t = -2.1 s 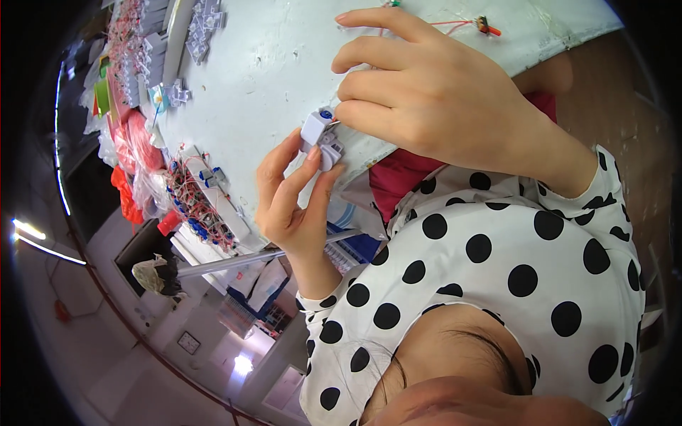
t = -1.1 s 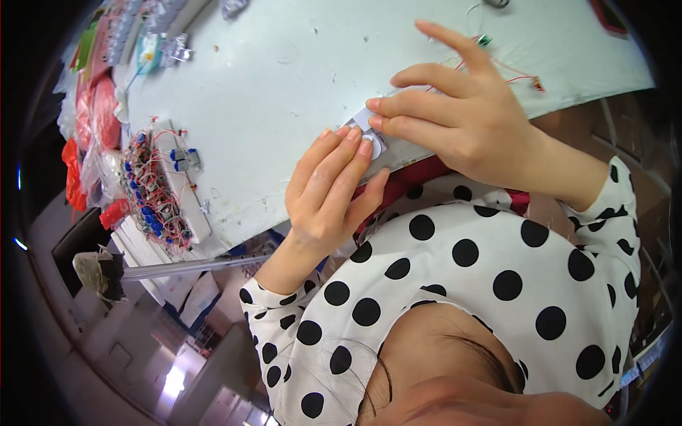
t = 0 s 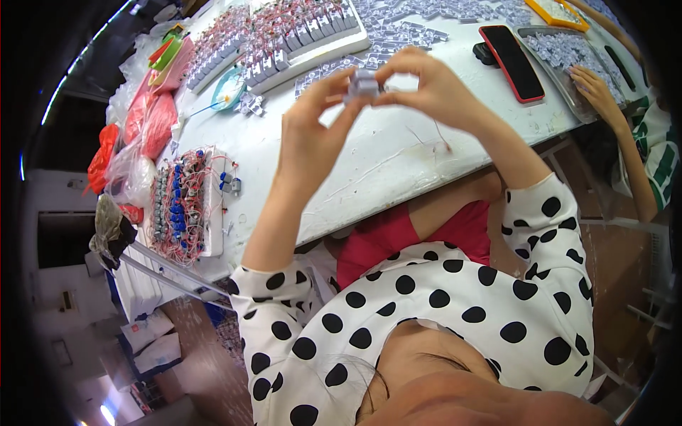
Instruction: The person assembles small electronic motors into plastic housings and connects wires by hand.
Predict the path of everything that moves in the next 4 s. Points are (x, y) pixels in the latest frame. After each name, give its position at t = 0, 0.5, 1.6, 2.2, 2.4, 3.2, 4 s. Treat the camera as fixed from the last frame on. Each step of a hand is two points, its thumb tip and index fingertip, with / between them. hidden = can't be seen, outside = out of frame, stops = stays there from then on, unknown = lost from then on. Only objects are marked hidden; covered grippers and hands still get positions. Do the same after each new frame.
white motor housing assembly with red wires: (363, 85) (302, 38) (302, 52) hidden hidden hidden hidden
left hand: (361, 102)/(354, 72) outside (249, 27)/(241, 17) (266, 30)/(258, 19) (258, 35)/(251, 24) (255, 39)/(246, 27) (258, 16)/(245, 10)
right hand: (375, 106)/(374, 85) (327, 62)/(317, 36) (300, 48)/(305, 47) (309, 40)/(310, 42) (303, 46)/(305, 48) (302, 51)/(302, 52) (286, 46)/(283, 45)

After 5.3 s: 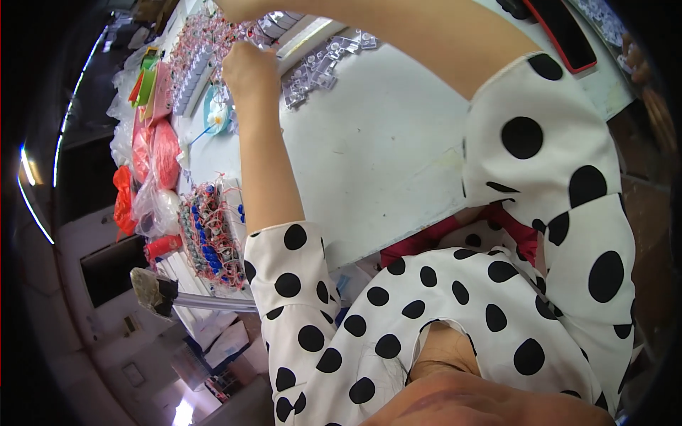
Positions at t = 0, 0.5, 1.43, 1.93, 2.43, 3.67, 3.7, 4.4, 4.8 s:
white plastic housing base: hidden hidden (340, 54) (337, 58) (400, 103) hidden hidden hidden hidden
left hand: (270, 50)/(259, 58) (268, 105)/(248, 96) (321, 231)/(308, 222) (322, 233)/(311, 223) (323, 233)/(313, 224) (226, 199)/(224, 194) (226, 198)/(223, 195) (221, 181)/(221, 181) (215, 197)/(214, 194)
right hand: (235, 13)/(239, 8) (434, 57)/(434, 50) (427, 11)/outside (346, 73)/(325, 63) (397, 127)/(379, 109) (231, 181)/(226, 175) (231, 181)/(226, 176) (227, 174)/(222, 173) (231, 165)/(228, 163)

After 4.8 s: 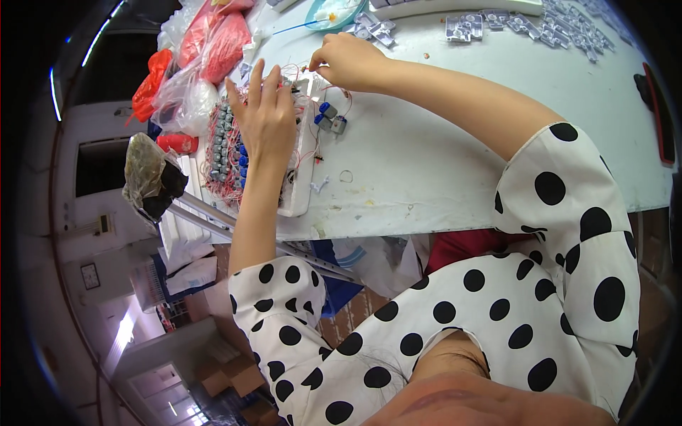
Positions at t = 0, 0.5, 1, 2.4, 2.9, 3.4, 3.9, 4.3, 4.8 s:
white plastic housing base: hidden hidden (551, 143) (551, 143) (551, 143) (551, 143) (551, 143) (551, 143) (529, 175)
blue-capped motor with wires and speaker: (295, 85) (290, 139) (350, 118) (564, 154) (555, 165) (558, 179) (563, 181) (574, 162) (542, 168)
left hand: (283, 96)/(283, 93) (290, 153)/(281, 149) (326, 105)/(314, 93) (557, 169)/(566, 140) (551, 170)/(549, 156) (554, 178)/(551, 167) (555, 180)/(554, 167) (542, 157)/(541, 128) (522, 193)/(525, 158)
right hand: (318, 71)/(312, 69) (358, 91)/(333, 65) (383, 165)/(378, 153) (577, 159)/(560, 124) (563, 180)/(561, 153) (574, 181)/(563, 163) (573, 188)/(570, 170) (579, 175)/(577, 159) (554, 177)/(552, 164)

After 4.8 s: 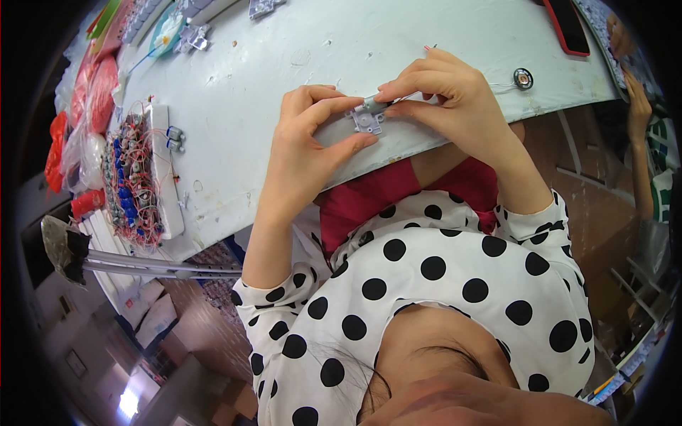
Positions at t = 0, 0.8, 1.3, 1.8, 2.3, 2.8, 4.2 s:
white plastic housing base: (367, 117) (370, 121) (359, 124) (350, 116) (350, 116) (345, 121) (348, 125)
blue-capped motor with wires and speaker: (375, 104) (374, 108) (363, 109) (388, 106) (425, 104) (477, 104) (448, 100)
white plastic housing cover: hidden (186, 43) (192, 49) (299, 88) (353, 105) (349, 110) (350, 112)
white plastic housing cover: hidden (196, 44) (204, 45) (226, 49) stops
left hand: (367, 139)/(357, 101) (244, 63)/(241, 47) (215, 42)/(196, 39) (294, 109)/(291, 97) (327, 126)/(317, 89) (330, 148)/(319, 118) (318, 154)/(306, 134)
right hand: (397, 109)/(386, 95) (398, 113)/(394, 103) (381, 109)/(389, 107) (330, 129)/(322, 90) (360, 99)/(346, 83) (387, 92)/(383, 83) (389, 94)/(389, 93)

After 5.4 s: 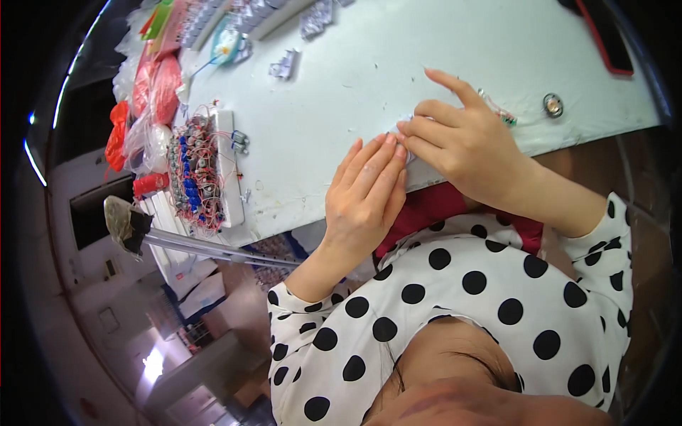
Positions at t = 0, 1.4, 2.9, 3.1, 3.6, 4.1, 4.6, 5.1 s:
white plastic housing base: (406, 147) outside hidden hidden hidden hidden hidden hidden
white plastic housing cover: (401, 141) outside hidden hidden hidden hidden hidden hidden
blue-capped motor with wires and speaker: hidden hidden (221, 211) (222, 208) (203, 209) (205, 206) (210, 203) (211, 206)
left hand: (395, 171)/(400, 149) (403, 143)/(399, 95) (212, 220)/(211, 212) (220, 220)/(213, 213) (206, 215)/(196, 211) (219, 211)/(216, 204) stops
right hand: (422, 147)/(418, 141) (444, 118)/(408, 108) (229, 195)/(227, 199) (225, 192)/(220, 198) (211, 193)/(207, 196) (199, 193)/(199, 190) (206, 193)/(205, 191) (207, 195)/(206, 192)

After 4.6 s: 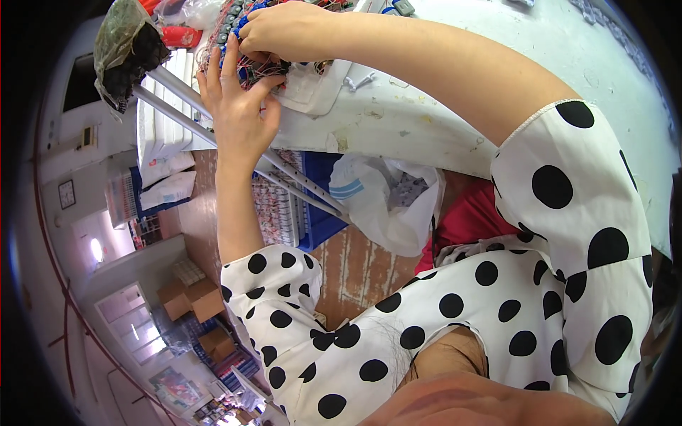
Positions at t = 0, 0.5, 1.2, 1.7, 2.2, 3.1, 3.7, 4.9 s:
blue-capped motor with wires and speaker: (262, 70) (261, 75) (262, 72) (233, 75) (203, 72) outside hidden hidden
left hand: (271, 92)/(279, 80) (267, 91)/(271, 82) (271, 85)/(274, 74) (198, 86)/(190, 78) (101, 81)/(99, 66) (192, 49)/(166, 13) unknown
right hand: (263, 55)/(262, 52) (264, 57)/(263, 55) (275, 57)/(266, 57) (268, 63)/(238, 62) (250, 59)/(228, 45) outside unknown

